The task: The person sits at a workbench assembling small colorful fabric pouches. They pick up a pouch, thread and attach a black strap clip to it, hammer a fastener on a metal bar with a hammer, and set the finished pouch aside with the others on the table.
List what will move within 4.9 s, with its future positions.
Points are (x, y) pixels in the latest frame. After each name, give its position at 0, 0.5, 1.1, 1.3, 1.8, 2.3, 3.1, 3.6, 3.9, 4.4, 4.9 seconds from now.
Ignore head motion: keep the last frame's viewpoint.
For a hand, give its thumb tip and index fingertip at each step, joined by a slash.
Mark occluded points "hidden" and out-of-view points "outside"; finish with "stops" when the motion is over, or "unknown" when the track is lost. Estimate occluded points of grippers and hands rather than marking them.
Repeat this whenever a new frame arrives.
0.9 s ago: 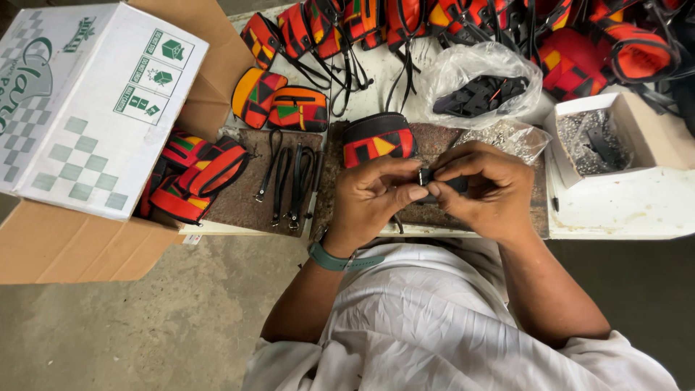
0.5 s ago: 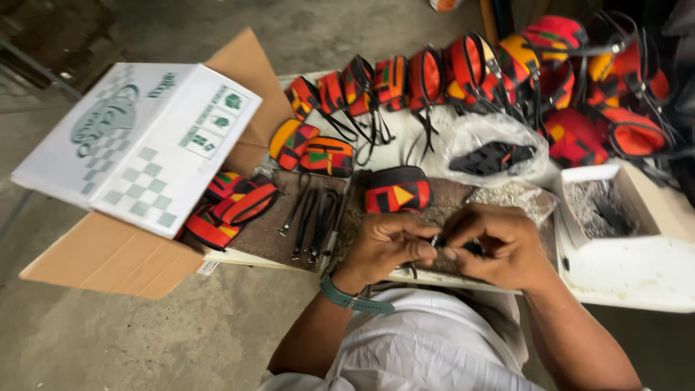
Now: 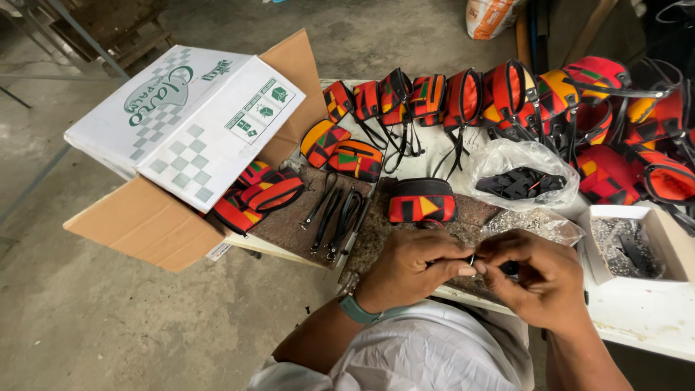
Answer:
red patterned fabric pouch: (422, 203) (422, 203) (422, 203) (422, 203) (422, 203) (422, 203) (433, 212) (427, 208) (435, 209) (437, 210) (423, 224)
black wrist strap with clip and tab: (474, 261) (466, 264) (478, 253) (471, 265) (451, 234) (457, 251) (475, 277) (454, 265) (446, 278) (453, 272) (424, 288)
left hand: (469, 271)/(468, 252) (460, 273)/(461, 255) (470, 264)/(473, 244) (465, 277)/(466, 255) (447, 246)/(451, 225) (451, 258)/(457, 245) (461, 185)/(443, 188) (419, 225)/(419, 225) (429, 233)/(430, 234) (441, 230)/(443, 228) (413, 247)/(407, 254)
right hand: (482, 269)/(492, 262) (484, 272)/(486, 270) (487, 265)/(496, 256) (483, 273)/(489, 266) (473, 243)/(483, 230) (471, 267)/(478, 247) (496, 241)/(491, 243) (464, 233)/(464, 231) (442, 238)/(449, 239) (450, 240)/(452, 240) (447, 290)/(451, 282)

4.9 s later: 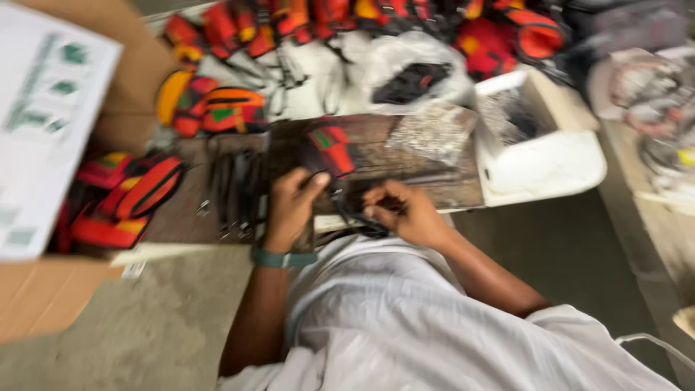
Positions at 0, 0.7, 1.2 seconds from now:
right hand: (371, 211)/(373, 202) (456, 107)/(450, 101) (502, 122)/(511, 122)

